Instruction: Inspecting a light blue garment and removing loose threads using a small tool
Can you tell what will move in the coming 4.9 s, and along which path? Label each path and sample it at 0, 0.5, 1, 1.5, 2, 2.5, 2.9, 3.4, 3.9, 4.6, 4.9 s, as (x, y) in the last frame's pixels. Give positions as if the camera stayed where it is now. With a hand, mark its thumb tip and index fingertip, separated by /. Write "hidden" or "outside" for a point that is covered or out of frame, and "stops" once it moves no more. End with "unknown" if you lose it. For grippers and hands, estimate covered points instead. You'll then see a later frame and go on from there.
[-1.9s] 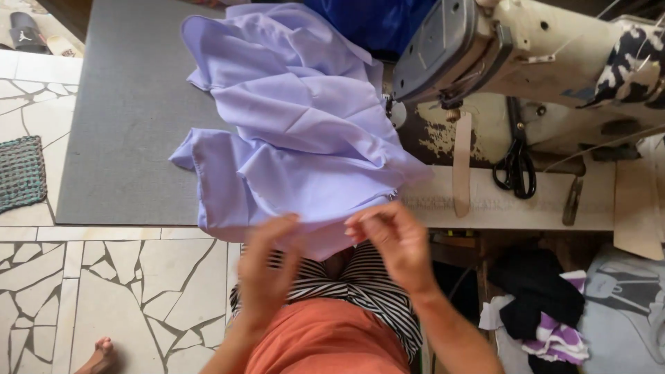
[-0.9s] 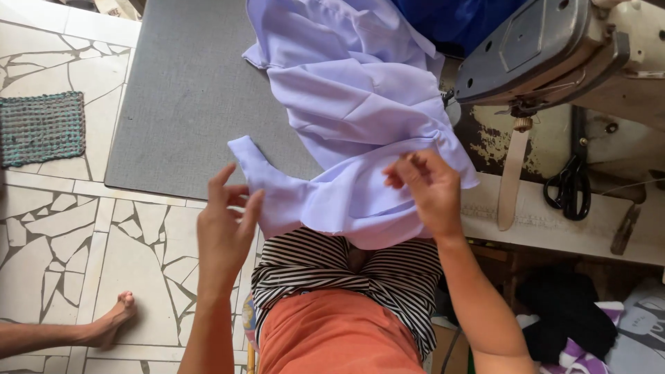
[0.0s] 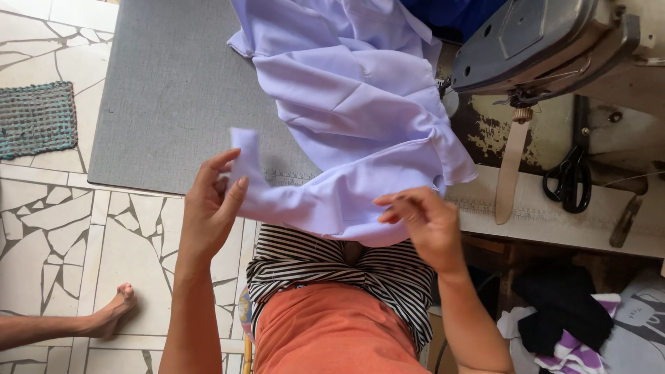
light blue garment: (348, 119) (346, 121) (347, 119) (345, 114) (342, 117) (342, 118) (349, 126) (333, 122) (344, 116) (341, 119) (350, 114)
small metal razor blade: hidden (407, 186) hidden hidden hidden hidden (438, 138) (404, 126) (416, 136) (434, 150) (400, 186)
left hand: (242, 182)/(236, 151) (210, 167)/(193, 141) (176, 176)/(173, 200) (203, 121)/(205, 130) (139, 127)/(141, 139) (309, 159)/(304, 142) (299, 161)/(306, 156) (388, 189)/(361, 166) (350, 168)/(351, 169) (338, 181)/(324, 147) (359, 192)/(364, 164)
right hand: (392, 204)/(383, 202) (402, 179)/(400, 189) (415, 146)/(414, 147) (346, 181)/(347, 184) (371, 213)/(367, 214) (402, 168)/(407, 173) (428, 143)/(425, 157) (397, 121)/(394, 133) (394, 189)/(395, 198) (417, 160)/(431, 130) (376, 199)/(379, 195)

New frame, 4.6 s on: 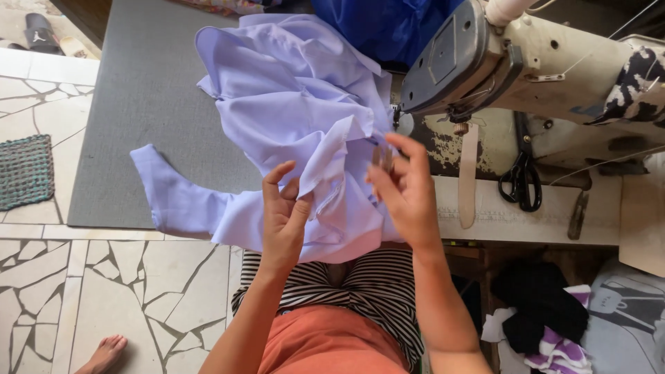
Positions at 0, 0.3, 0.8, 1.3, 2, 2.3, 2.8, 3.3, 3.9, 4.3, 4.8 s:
small metal razor blade: (382, 159) (359, 194) (376, 208) (385, 173) (370, 173) (346, 171) (348, 179) (325, 188) (351, 180) (340, 196) (327, 217)
left hand: (305, 196)/(289, 166) (325, 203)/(326, 177) (322, 179)/(319, 172) (301, 187)/(302, 185) (348, 186)/(340, 190) (328, 191)/(325, 195) (254, 171)/(267, 180) (307, 196)/(306, 181) (316, 183)/(312, 181) (320, 181)/(317, 180) (326, 177)/(325, 175)
right hand: (369, 169)/(378, 143) (340, 207)/(343, 204) (353, 216)/(362, 220) (365, 183)/(367, 185) (354, 185)/(357, 190) (345, 175)/(343, 185) (336, 192)/(339, 169) (317, 198)/(320, 198) (344, 190)/(337, 186) (363, 201)/(362, 194) (323, 213)/(321, 210)

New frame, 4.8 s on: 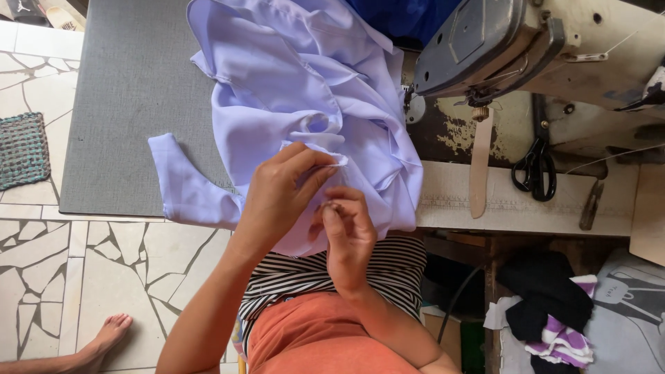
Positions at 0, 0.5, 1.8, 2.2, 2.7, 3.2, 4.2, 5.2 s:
small metal razor blade: (335, 209) hidden (346, 183) (358, 183) (358, 181) (353, 181) stops
left hand: (335, 167)/(334, 165) (326, 154)/(323, 155) (335, 177)/(335, 176) (343, 174)/(343, 178) (347, 177)/(345, 180) (344, 179)/(343, 182) (337, 181)/(339, 184) (343, 182)/(343, 184)
right hand: (331, 205)/(328, 202) (335, 169)/(334, 170) (346, 180)/(347, 190) (353, 181)/(356, 193) (356, 179)/(356, 192) (353, 179)/(351, 191) stops

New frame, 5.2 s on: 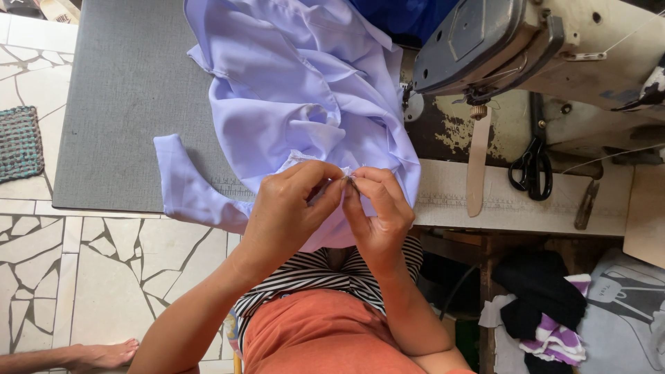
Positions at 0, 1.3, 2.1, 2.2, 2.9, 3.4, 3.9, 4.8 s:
small metal razor blade: (350, 181) (375, 191) (372, 196) (363, 200) (348, 204) (335, 207) (352, 208) (365, 202)
left hand: (343, 179)/(342, 181) (343, 197)/(347, 196) (349, 205)/(342, 196) (345, 205)/(335, 195) (296, 195)/(298, 187) (276, 197)/(286, 190) (334, 209)/(337, 197) (350, 203)/(349, 203)
right hand: (350, 179)/(349, 185) (367, 187)/(365, 194) (368, 199)/(370, 206) (362, 204)/(365, 211) (328, 228)/(330, 232) (328, 206)/(328, 207) (347, 207)/(347, 213) (360, 205)/(362, 207)

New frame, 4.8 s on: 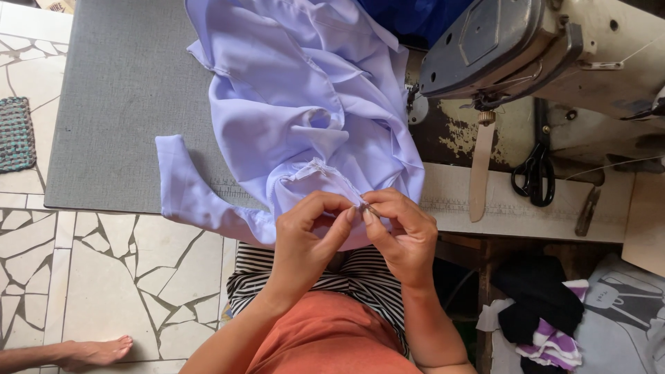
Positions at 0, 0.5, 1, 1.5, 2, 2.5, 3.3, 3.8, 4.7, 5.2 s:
small metal razor blade: (369, 209) (366, 215) (369, 210) (362, 208) (364, 213) (362, 216) (368, 222) (358, 219) (446, 191) (463, 194)
left hand: (354, 210)/(353, 210) (355, 210)/(356, 210) (354, 210)/(358, 209) (355, 210)/(356, 210) (347, 210)/(347, 213) (349, 215)/(349, 217) (343, 219)/(344, 221) (346, 225)/(348, 225) (330, 210)/(340, 199) (328, 227)/(333, 223)
right hand: (364, 212)/(366, 214) (361, 216)/(362, 217) (366, 213)/(365, 216) (361, 208)/(361, 213) (360, 211)/(361, 216) (359, 218)/(360, 221) (361, 222)/(363, 229) (358, 223)/(359, 228) (440, 192)/(454, 178) (358, 234)/(354, 233)

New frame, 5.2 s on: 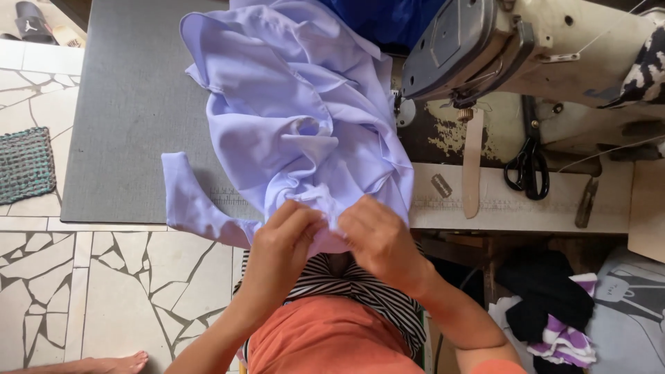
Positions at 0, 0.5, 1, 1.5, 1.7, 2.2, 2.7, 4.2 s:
small metal razor blade: (442, 186) (442, 186) (442, 186) (440, 187) (437, 183) (346, 195) (349, 199) (438, 184)
left hand: (315, 223)/(319, 219) (262, 160)/(266, 172) (331, 177)/(330, 168) (341, 175)/(335, 166) (332, 177)/(323, 170) (329, 196)/(326, 191) (334, 201)/(334, 199) (336, 190)/(339, 188)
right hand: (345, 228)/(341, 228) (375, 187)/(381, 195) (383, 178)/(381, 181) (440, 192)/(451, 184) (428, 189)/(436, 179) (339, 198)/(339, 208) (344, 202)/(343, 211) (424, 189)/(443, 176)

